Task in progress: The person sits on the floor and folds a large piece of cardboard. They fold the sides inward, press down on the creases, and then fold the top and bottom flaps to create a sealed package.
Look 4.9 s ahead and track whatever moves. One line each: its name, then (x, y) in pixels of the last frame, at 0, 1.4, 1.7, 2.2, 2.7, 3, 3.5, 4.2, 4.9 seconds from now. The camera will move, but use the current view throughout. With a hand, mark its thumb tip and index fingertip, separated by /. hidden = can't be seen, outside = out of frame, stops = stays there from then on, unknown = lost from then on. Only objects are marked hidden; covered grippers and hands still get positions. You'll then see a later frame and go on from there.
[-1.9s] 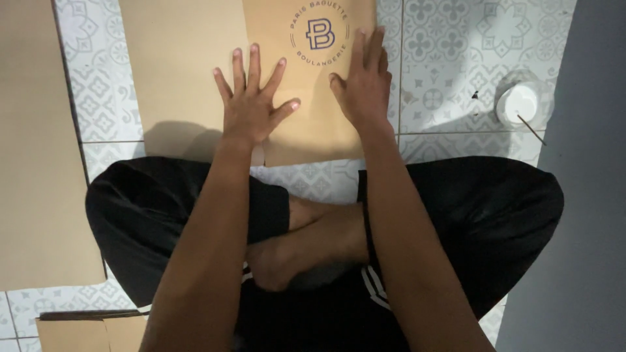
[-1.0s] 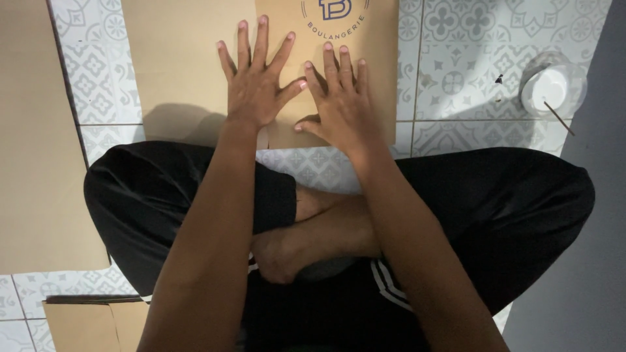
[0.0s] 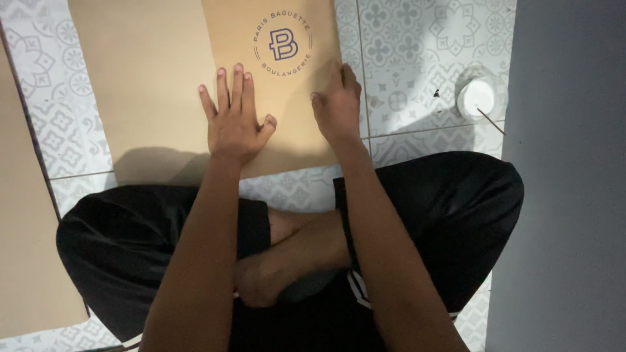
right hand: (317, 97)/(336, 60) (339, 25)/(336, 27) outside/(332, 1) outside (338, 15)/(339, 21) (343, 52)/(343, 56) (349, 97)/(347, 99) (355, 140)/(359, 146) (356, 164)/(361, 158)

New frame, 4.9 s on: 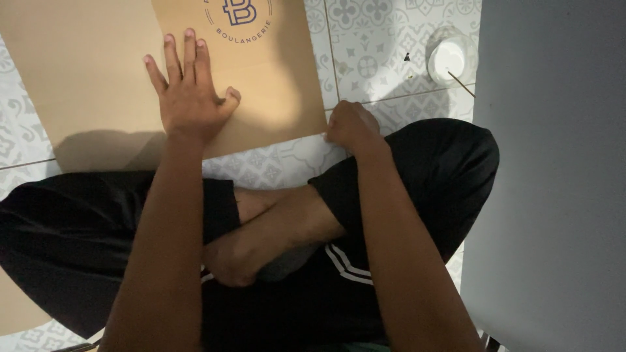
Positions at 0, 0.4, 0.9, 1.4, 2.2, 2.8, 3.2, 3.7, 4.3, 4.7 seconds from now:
brown cardboard sheet with Paris Baguette logo: (166, 47) (168, 46) (162, 33) (162, 31) (166, 36) (164, 30) (163, 33) (165, 37) (163, 39) (164, 31)
left hand: (232, 91)/(200, 41) (233, 92)/(201, 42) (231, 95)/(203, 45) (235, 98)/(205, 46) (241, 101)/(206, 50) (238, 100)/(205, 48) (234, 99)/(205, 46) (233, 92)/(201, 42) stops
right hand: (328, 139)/(333, 132) (325, 127)/(336, 125) (317, 74)/(316, 77) (313, 12)/(311, 20) outside outside (305, 3)/outside (318, 79)/(335, 79) (322, 125)/(348, 117) (340, 135)/(349, 129)

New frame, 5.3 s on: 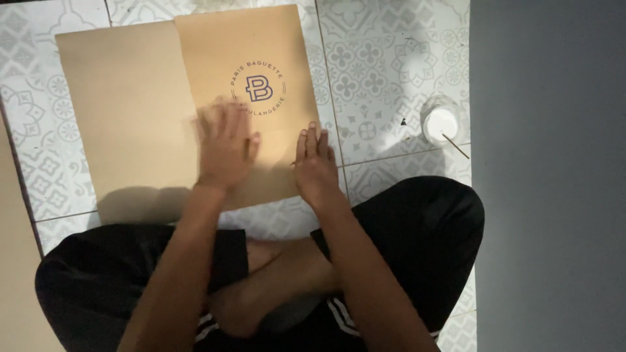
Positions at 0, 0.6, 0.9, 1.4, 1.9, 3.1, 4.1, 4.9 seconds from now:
brown cardboard sheet with Paris Baguette logo: (194, 110) (199, 109) (199, 109) (200, 108) (197, 111) (198, 126) (219, 132) (229, 138)
left hand: (258, 141)/(246, 107) (312, 77)/(307, 48) (312, 47)/(298, 17) (301, 54)/(288, 22) (290, 113)/(279, 85) (255, 242)/(242, 233) (259, 188)/(220, 173) (250, 186)/(207, 169)
right hand: (294, 166)/(305, 134) (295, 165)/(305, 133) (304, 154)/(306, 132) (299, 161)/(303, 137) (301, 171)/(310, 141) (268, 184)/(279, 144) (274, 185)/(279, 169) (278, 190)/(280, 167)

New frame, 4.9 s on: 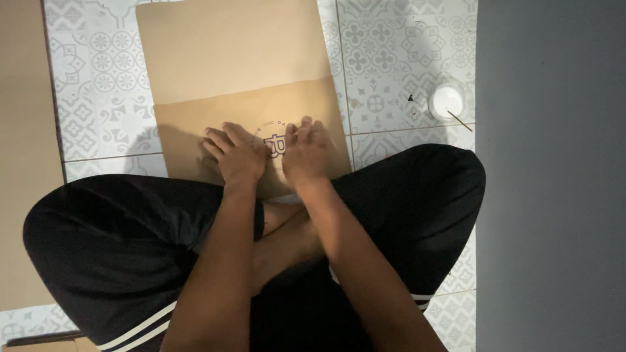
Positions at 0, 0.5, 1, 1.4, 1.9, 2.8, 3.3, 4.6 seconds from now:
brown cardboard sheet with Paris Baguette logo: (246, 96) (253, 99) (254, 102) (256, 101) (250, 97) (252, 114) (252, 115) (251, 121)
left hand: (262, 146)/(224, 126) (272, 150)/(239, 130) (237, 113)/(214, 94) (226, 88)/(215, 68) (223, 82)/(208, 61) (221, 81)/(185, 59) (223, 78)/(179, 56) (235, 103)/(211, 71)
right hand: (288, 150)/(291, 130) (288, 157)/(295, 141) (248, 70)/(252, 46) (242, 49)/(253, 2) (253, 10)/(254, 0) (299, 22)/(292, 32) (292, 31)/(280, 36) (254, 84)/(242, 61)

